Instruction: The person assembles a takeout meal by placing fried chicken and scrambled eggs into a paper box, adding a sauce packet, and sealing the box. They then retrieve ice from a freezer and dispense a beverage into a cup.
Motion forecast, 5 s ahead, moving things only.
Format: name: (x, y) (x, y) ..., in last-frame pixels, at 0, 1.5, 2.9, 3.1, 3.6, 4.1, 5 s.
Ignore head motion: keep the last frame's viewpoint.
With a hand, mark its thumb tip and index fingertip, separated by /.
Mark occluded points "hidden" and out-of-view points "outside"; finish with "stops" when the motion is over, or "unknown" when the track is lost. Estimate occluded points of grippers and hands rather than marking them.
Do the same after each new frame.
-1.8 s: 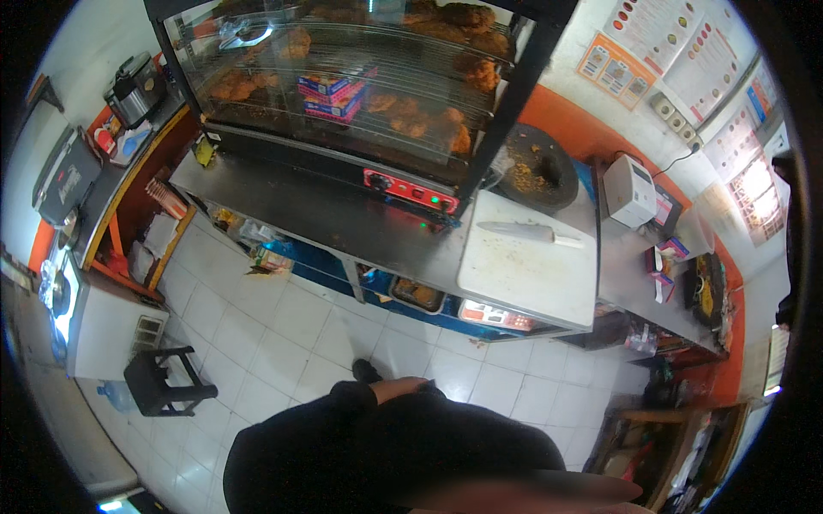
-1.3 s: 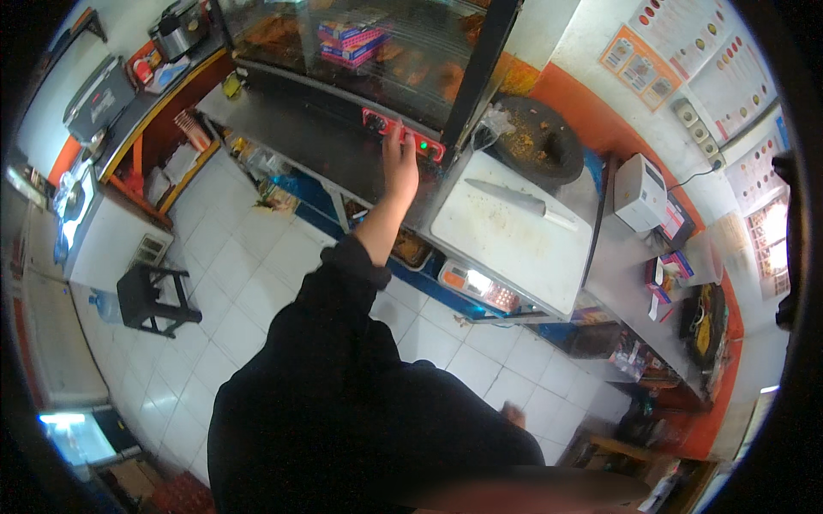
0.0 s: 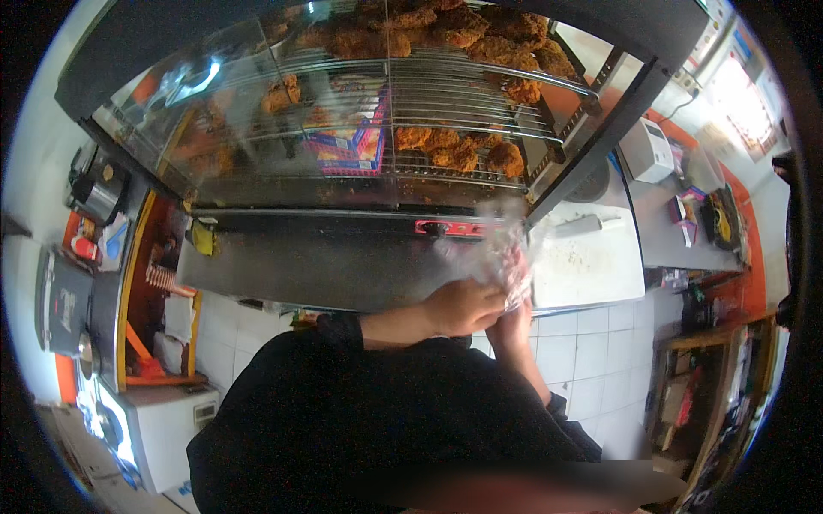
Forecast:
fried chicken drumstick: (505, 159) hidden (497, 244) (497, 246) (482, 228) (486, 253) (549, 265)
left hand: (498, 317)/(505, 303) (383, 324)/(385, 315) (389, 328)/(392, 324) (389, 329)/(391, 326) (383, 329)/(386, 325) (389, 322)/(390, 319) (400, 323)/(402, 319)
right hand: (514, 285)/(508, 261) (469, 150)/(494, 119) (517, 242)/(504, 231) (518, 242)/(502, 230) (500, 231)/(473, 218) (509, 251)/(496, 243) (570, 249)/(612, 244)

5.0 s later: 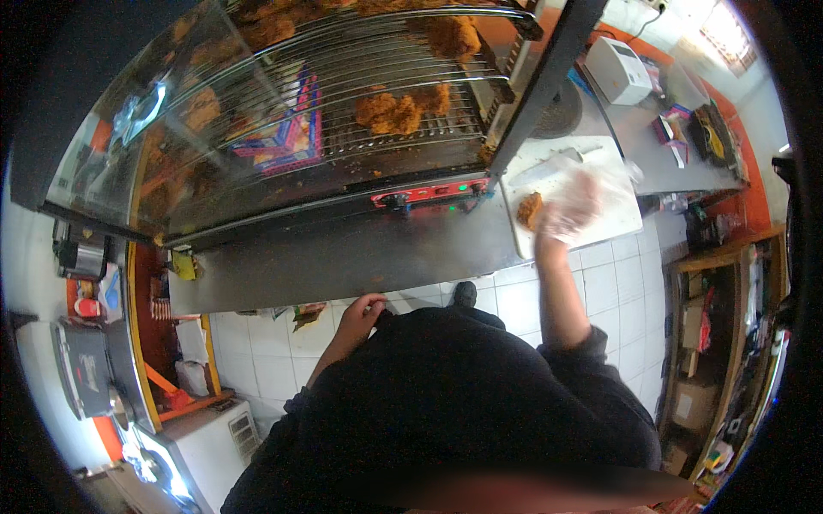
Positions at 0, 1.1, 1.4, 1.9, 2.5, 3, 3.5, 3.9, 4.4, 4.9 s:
fried chicken drumstick: (530, 211) (530, 211) (530, 211) (530, 211) (530, 211) (530, 211) (530, 211) (531, 211) (549, 323) (480, 261)
fried chicken piece: (388, 113) (392, 117) (424, 110) stops
sliding glass door: (199, 116) (199, 116) (199, 116) (199, 116) (199, 116) (233, 140) (212, 131) (362, 102) (359, 89) (359, 89)
left hand: (382, 304)/(384, 299) (361, 318)/(365, 313) (362, 317)/(367, 312) (366, 313)/(370, 307) (366, 310)/(371, 306) (323, 179)/(298, 145) (329, 119)/(263, 92) (485, 113)/(451, 56) (432, 310)/(435, 287) (347, 417)/(348, 403)
right hand: (543, 196)/(592, 184) (376, 125)/(375, 104) (406, 126)/(398, 100) (441, 36)/(461, 18) (462, 13)/(482, 23) (436, 240)/(442, 208) (597, 242)/(629, 251) (523, 218)/(525, 198) (564, 324)/(554, 315) (478, 262)/(491, 256)

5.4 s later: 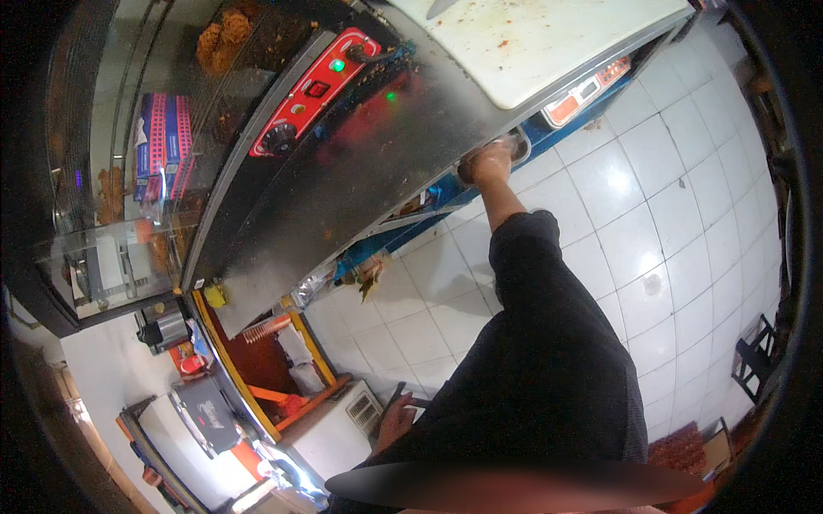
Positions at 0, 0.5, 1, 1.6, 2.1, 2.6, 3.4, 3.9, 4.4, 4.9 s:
left hand: (411, 412)/(409, 398) (422, 403)/(418, 387) (442, 322)/(440, 301) (410, 203)/(376, 153) (396, 202)/(378, 169) (317, 116)/(297, 84) (709, 133)/(716, 106) unknown
right hand: (480, 158)/(484, 138) (527, 138)/(547, 125) (486, 331)/(450, 326) outside outside outside (727, 165)/(726, 184) (749, 211)/(751, 214) unknown

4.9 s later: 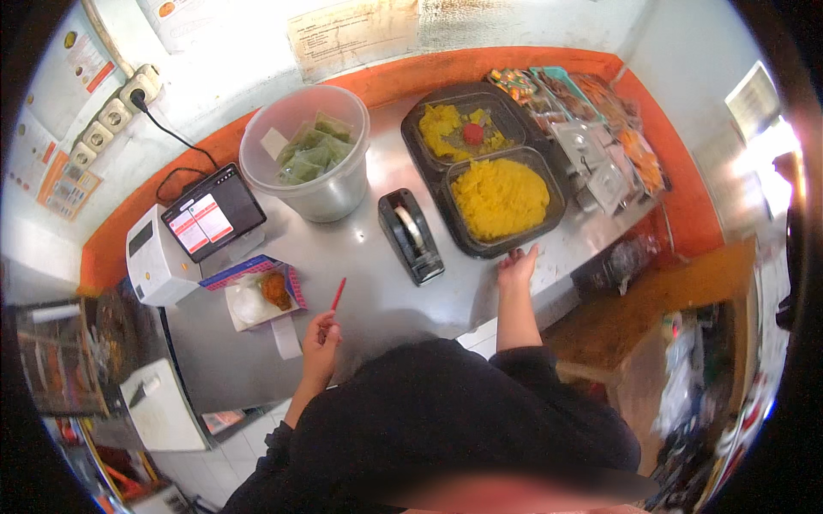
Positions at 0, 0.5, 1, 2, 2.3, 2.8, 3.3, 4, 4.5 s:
black mesh food cover: (486, 167) (501, 99) (470, 43) stops
red serving scoop: (473, 134) (473, 134) (475, 133) (445, 160) (448, 155) (444, 156) (455, 137) (306, 277) (252, 276)
portion of scrambled egg: hidden hidden hidden hidden (442, 164) (441, 165) (449, 140) (299, 281) (255, 291)
left hand: (339, 327)/(334, 312) (411, 292)/(403, 276) (430, 259)/(420, 243) (435, 174)/(436, 186) (440, 174)/(440, 185) (439, 172)/(439, 182) (444, 167)/(437, 175) (405, 321)/(401, 313) (354, 405)/(354, 398)
right hand: (539, 244)/(516, 246) (534, 150)/(525, 149) (487, 116)/(480, 111) (469, 162)/(469, 163) (462, 150)/(458, 157) (459, 162)/(458, 163) (471, 139)/(465, 143) (323, 275)/(324, 275) (276, 287)/(265, 275)

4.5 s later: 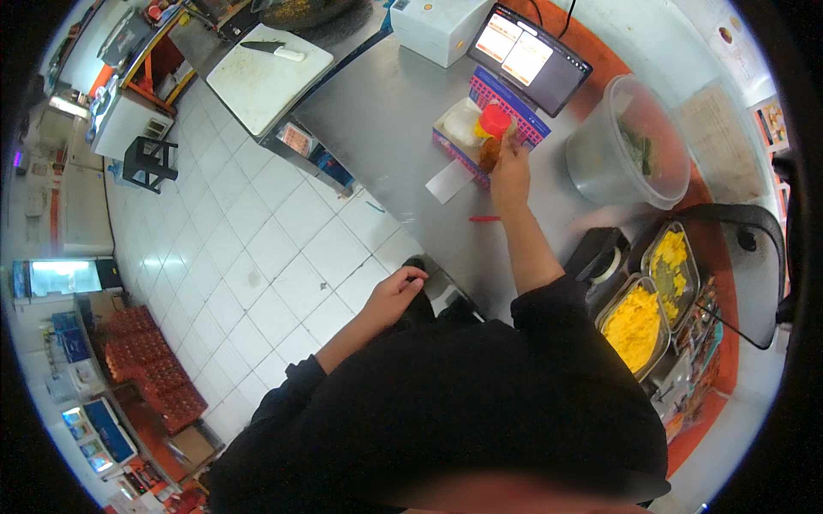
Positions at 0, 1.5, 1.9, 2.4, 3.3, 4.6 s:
red serving scoop: (494, 122) (665, 267) stops
left hand: (421, 281)/(424, 276) (422, 273)/(424, 272) (413, 215)/(407, 216) (435, 245)/(414, 241) (448, 240)/(417, 240) (581, 358)/(572, 358)
right hand: (500, 153)/(503, 136) (559, 280)/(562, 282) (478, 278)/(489, 298) (485, 272)/(493, 295) (500, 312)/(502, 328) (713, 310)/(720, 308)

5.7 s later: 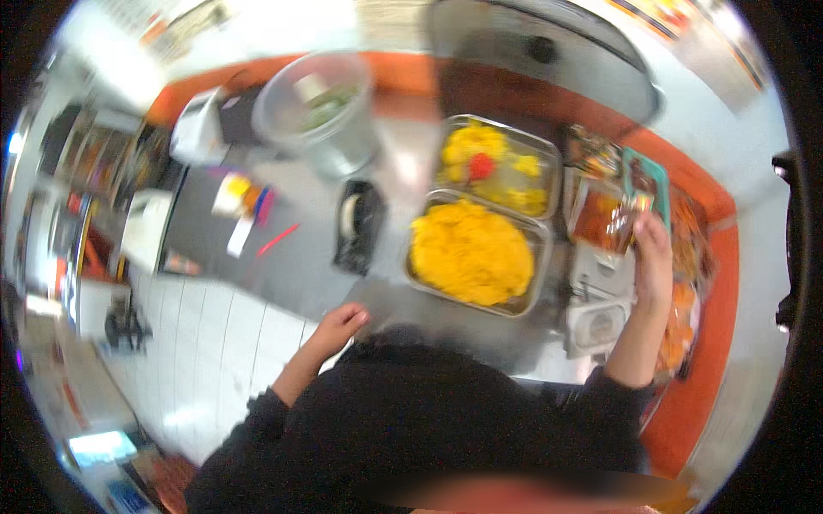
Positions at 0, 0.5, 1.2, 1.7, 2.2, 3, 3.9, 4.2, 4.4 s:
colorful sauce sachet: (639, 206) (307, 218) (248, 198) (243, 215) stops
clear packet of dark red sauce: (619, 226) (308, 239) (319, 200) stops
red pen: (278, 239) (278, 239) (278, 239) (279, 252) (234, 258) (227, 259) (250, 248) stops
left hand: (363, 317)/(363, 322) (249, 311)/(255, 317) (216, 271)/(221, 276) (239, 245)/(243, 235) (241, 252)/(251, 227) (242, 253)/(252, 227) (249, 179)/(239, 162) (244, 184)/(245, 175) (240, 178)/(243, 172)
right hand: (626, 226)/(621, 222) (301, 236)/(308, 231) (255, 235)/(246, 224) (275, 249)/(280, 245) (240, 253)/(245, 252) (237, 259)/(242, 259) (272, 183)/(295, 180) (265, 183)/(286, 183) (272, 179)/(290, 185)

